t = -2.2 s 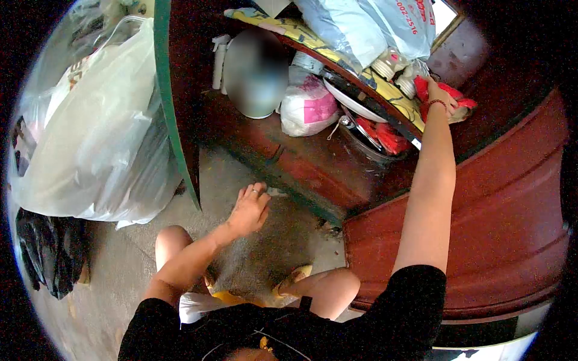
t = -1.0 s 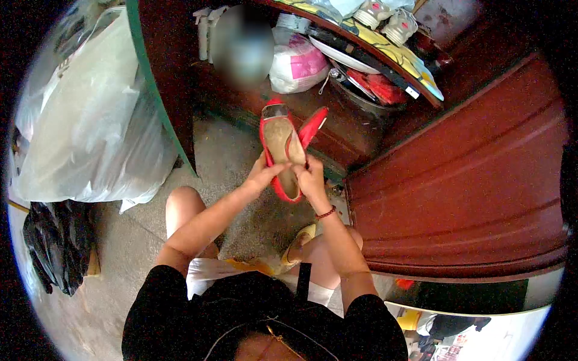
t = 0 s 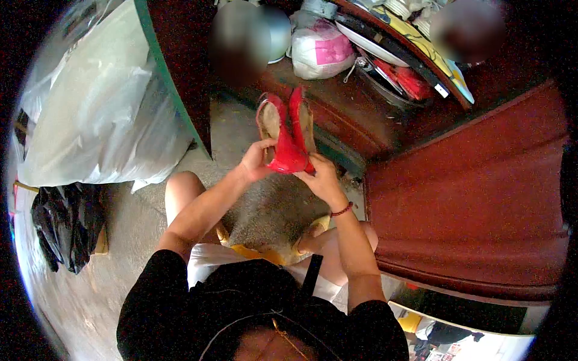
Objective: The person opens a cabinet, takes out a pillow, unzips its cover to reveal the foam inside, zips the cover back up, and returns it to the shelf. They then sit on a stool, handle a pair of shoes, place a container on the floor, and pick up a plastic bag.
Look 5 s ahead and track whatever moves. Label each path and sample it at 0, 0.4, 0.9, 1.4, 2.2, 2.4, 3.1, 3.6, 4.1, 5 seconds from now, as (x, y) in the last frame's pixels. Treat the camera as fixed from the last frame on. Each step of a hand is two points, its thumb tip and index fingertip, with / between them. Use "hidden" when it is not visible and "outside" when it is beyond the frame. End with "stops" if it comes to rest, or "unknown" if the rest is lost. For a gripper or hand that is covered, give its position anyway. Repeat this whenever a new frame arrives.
pair of red shoes: (287, 135) (291, 139) (277, 170) (422, 105) (458, 50) (457, 47) (452, 50) stops
white tub with blue lid: (271, 38) (271, 38) (271, 38) (271, 38) (271, 38) (271, 38) (271, 38) (267, 43) (246, 66) (300, 191)
left hand: (277, 139)/(285, 136) (273, 139)/(275, 134) (275, 153)/(282, 151) (276, 134)/(281, 140) (279, 140)/(285, 141) (272, 135)/(277, 137) (268, 132)/(272, 133) (245, 130)/(252, 130) (233, 114)/(241, 119) (285, 208)/(307, 174)
right hand: (296, 172)/(300, 159) (301, 176)/(307, 168) (284, 200)/(283, 187) (455, 78)/(442, 88) (435, 11)/(454, 26) (428, 17)/(450, 25) (262, 51)/(283, 38) (252, 23)/(280, 14) (237, 61)/(261, 34) (294, 203)/(312, 156)

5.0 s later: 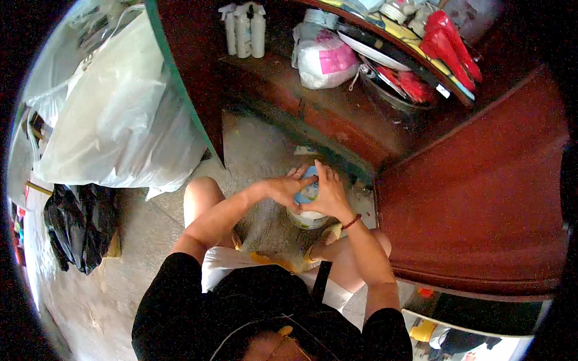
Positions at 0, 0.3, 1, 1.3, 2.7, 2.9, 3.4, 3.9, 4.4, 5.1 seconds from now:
white tub with blue lid: (309, 196) (315, 209) (301, 196) (303, 191) (307, 166) (301, 176) (296, 198) (279, 208) stops
left hand: (295, 212)/(315, 179) (304, 224)/(321, 186) (302, 185)/(300, 168) (302, 195)/(301, 168) (300, 167)/(295, 159) (296, 171)/(290, 167) (288, 187)/(284, 190) (270, 199)/(266, 203) (292, 121)/(286, 120) (329, 61)/(308, 49)
right hand: (303, 207)/(320, 161) (306, 215)/(319, 169) (302, 213)/(306, 165) (299, 209)/(302, 162) (305, 182)/(325, 138) (298, 193)/(308, 146) (303, 199)/(311, 159) (312, 191)/(323, 160) (306, 186)/(313, 159) (305, 187)/(312, 163)

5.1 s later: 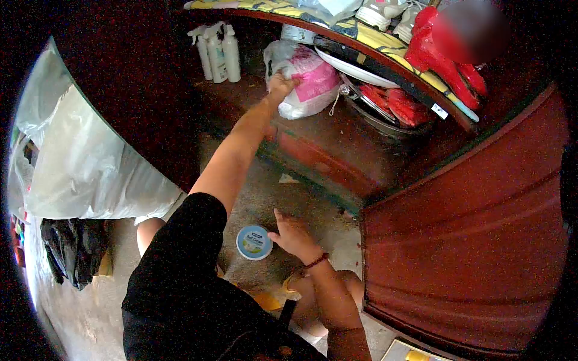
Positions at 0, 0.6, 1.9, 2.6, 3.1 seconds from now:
white and pink plastic bag: (303, 81) (272, 128) (303, 181) (283, 197) (262, 210)
left hand: (305, 83)/(283, 70) (271, 131)/(265, 121) (254, 278)/(212, 250) (250, 219)/(244, 177) (240, 236)/(245, 220)
right hand: (269, 234)/(278, 207) (285, 216)/(304, 192) (352, 206)/(336, 189) (328, 205)/(315, 192) (298, 208)/(305, 197)

